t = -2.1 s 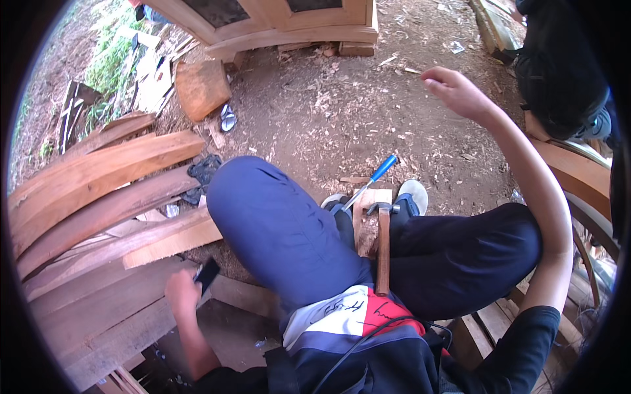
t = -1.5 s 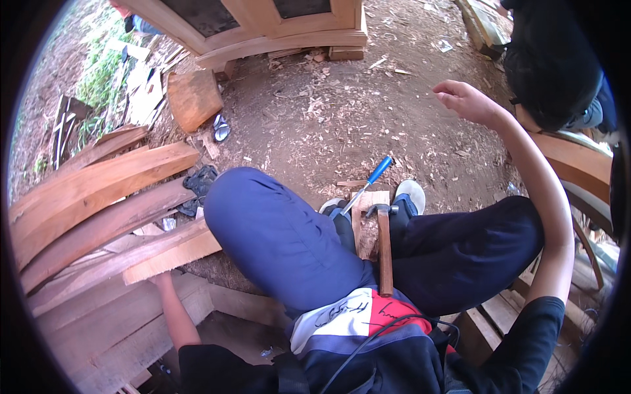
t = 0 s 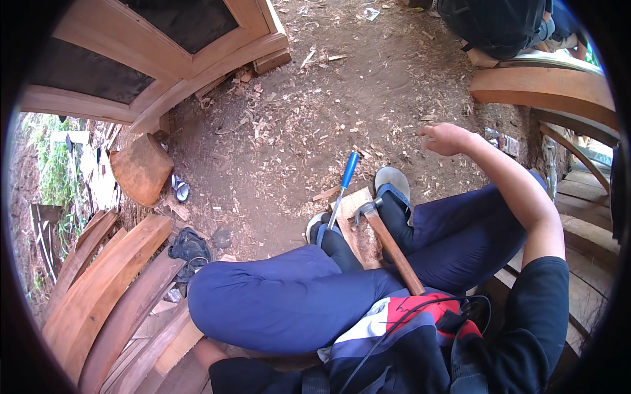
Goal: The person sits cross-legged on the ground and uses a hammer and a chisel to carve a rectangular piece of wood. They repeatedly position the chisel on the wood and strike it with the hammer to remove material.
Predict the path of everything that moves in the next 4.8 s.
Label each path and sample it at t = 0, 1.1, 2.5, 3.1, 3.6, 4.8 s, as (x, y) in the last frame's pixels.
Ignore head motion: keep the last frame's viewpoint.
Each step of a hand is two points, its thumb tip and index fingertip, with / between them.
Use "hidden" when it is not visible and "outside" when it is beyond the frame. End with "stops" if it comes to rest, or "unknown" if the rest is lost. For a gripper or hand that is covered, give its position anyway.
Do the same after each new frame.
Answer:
blue-handled chisel: (344, 186) (344, 186) (327, 180) (340, 212) (335, 205) (333, 209)
claw hammer with wooden handle: (390, 245) (390, 245) (447, 230) (419, 238) (415, 237) (413, 239)
left hand: (194, 328)/(192, 325) (227, 343)/(226, 336) (343, 178)/(336, 186) (354, 210)/(347, 203) (350, 206)/(339, 196) (348, 202)/(333, 212)
right hand: (426, 146)/(424, 134) (398, 183)/(409, 179) (424, 250)/(430, 243) (412, 239)/(409, 234) (407, 237)/(407, 231) (406, 240)/(405, 233)

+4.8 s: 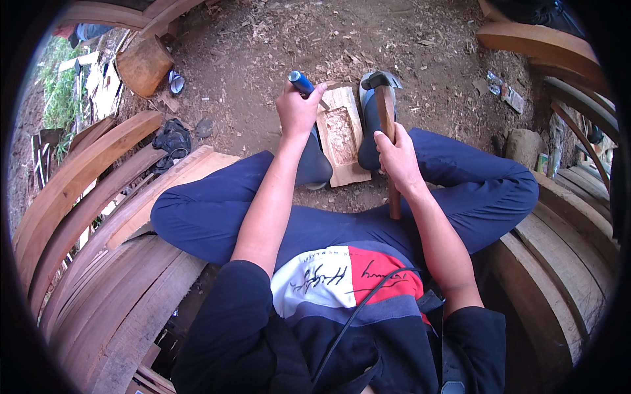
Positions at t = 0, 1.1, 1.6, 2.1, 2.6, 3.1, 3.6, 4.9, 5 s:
left hand: (323, 85)/(308, 93) (327, 87)/(310, 91) (328, 87)/(311, 92) (329, 87)/(312, 92) (332, 87)/(314, 91) (314, 82)/(308, 78) (308, 77)/(299, 76) stops

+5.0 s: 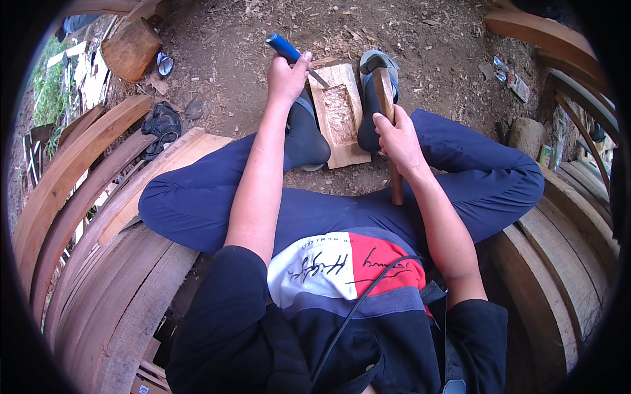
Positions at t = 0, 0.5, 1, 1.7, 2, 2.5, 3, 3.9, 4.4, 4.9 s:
blue-handled chisel: (295, 57) (316, 59) (326, 65) (322, 68) (325, 73) (325, 74) (320, 71) (316, 79) (316, 83) (330, 77)
claw hammer with wooden handle: (387, 121) (388, 120) (433, 83) (392, 60) (381, 84) (427, 103) (424, 97) (395, 83) (398, 99) (424, 92)
left hand: (309, 54)/(297, 54) (333, 66)/(321, 63) (341, 72)/(324, 65) (336, 74)/(322, 61) (340, 77)/(328, 58) (340, 81)/(329, 64) (337, 75)/(328, 64) (332, 85)/(327, 77) (331, 89)/(317, 65) unknown
right hand: (377, 115)/(381, 113) (378, 113)/(381, 112) (428, 100)/(414, 80) (398, 80)/(403, 70) (387, 99)/(395, 95) (413, 118)/(408, 101) (423, 102)/(408, 104) (400, 98)/(412, 99) (400, 108)/(398, 110) (424, 88)/(414, 100)

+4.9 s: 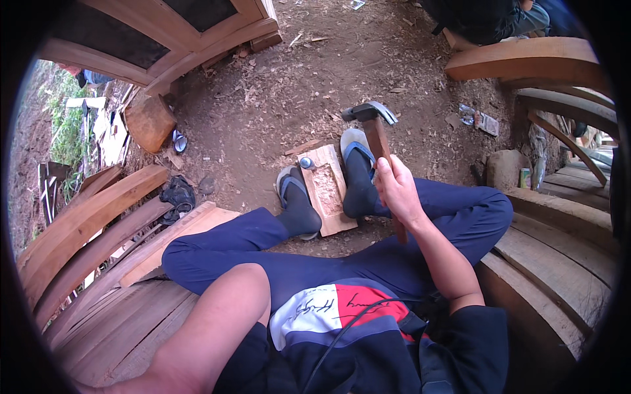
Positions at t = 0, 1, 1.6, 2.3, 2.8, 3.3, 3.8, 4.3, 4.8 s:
blue-handled chisel: (308, 164) (308, 164) (302, 165) (305, 163) (307, 162) (295, 138) (310, 144) (316, 144) (316, 146)
claw hammer with wooden handle: (383, 163) (381, 168) (336, 188) (342, 191) (386, 173) (415, 163) (401, 171) stops
right hand: (381, 159)/(376, 170) (373, 171)/(375, 178) (337, 205)/(340, 190) (343, 205)/(351, 190) (380, 187)/(379, 177) (417, 165)/(402, 168) (402, 170)/(389, 177) stops

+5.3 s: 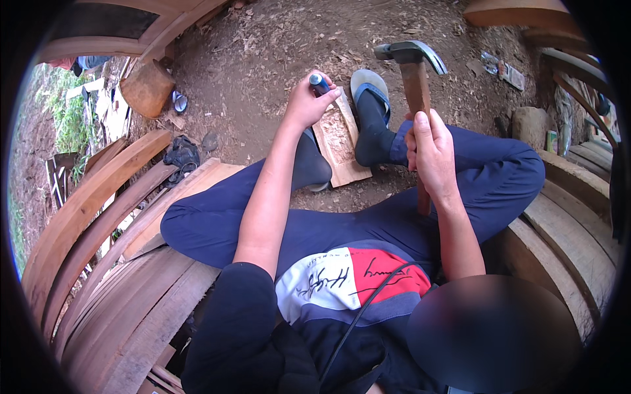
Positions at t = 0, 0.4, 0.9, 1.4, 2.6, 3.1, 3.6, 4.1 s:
blue-handled chisel: (320, 87) (319, 90) (329, 93) (328, 98) (295, 92) (258, 89) (305, 96) (297, 93)
claw hammer with wooden handle: (419, 113) (416, 113) (390, 125) (365, 105) (424, 100) (400, 114) (393, 118) (393, 118)
left hand: (339, 92)/(329, 86) (337, 94)/(328, 89) (342, 101)/(334, 94) (341, 102)/(334, 91) (292, 72)/(290, 79) (253, 74)/(252, 78) (324, 101)/(311, 95) (311, 96)/(295, 89)
right hand: (419, 111)/(405, 119) (416, 112)/(403, 119) (383, 141)/(387, 123) (369, 117)/(376, 103) (421, 92)/(415, 106) (394, 117)/(401, 123) (384, 124)/(395, 125) (385, 124)/(394, 123)

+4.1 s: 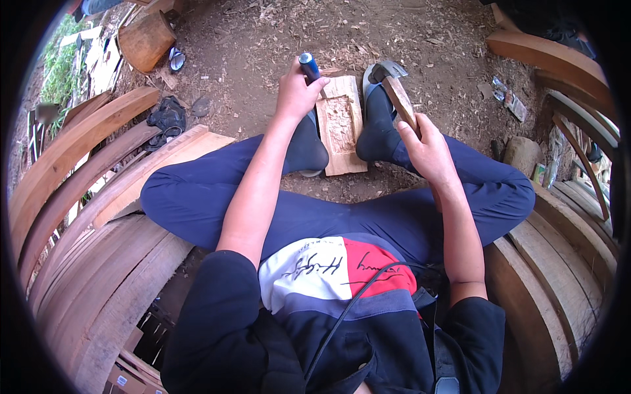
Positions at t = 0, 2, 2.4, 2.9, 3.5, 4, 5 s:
blue-handled chisel: (313, 73) (325, 85) (317, 91) (292, 72) (303, 72) (302, 72) (334, 81)
claw hammer with wooden handle: (409, 120) (389, 105) (381, 107) (404, 102) (406, 116) (409, 114) (386, 103)
left hand: (327, 79)/(311, 68) (339, 91)/(329, 74) (333, 89)/(323, 77) (296, 64)/(288, 66) (310, 68)/(302, 69) (308, 69)/(298, 70) (347, 83)/(333, 73)
right hand: (402, 124)/(408, 125) (394, 121)/(396, 109) (381, 116)/(390, 108) (405, 113)/(396, 112) (410, 121)/(397, 124) (411, 120)/(402, 124) (393, 120)/(396, 109)

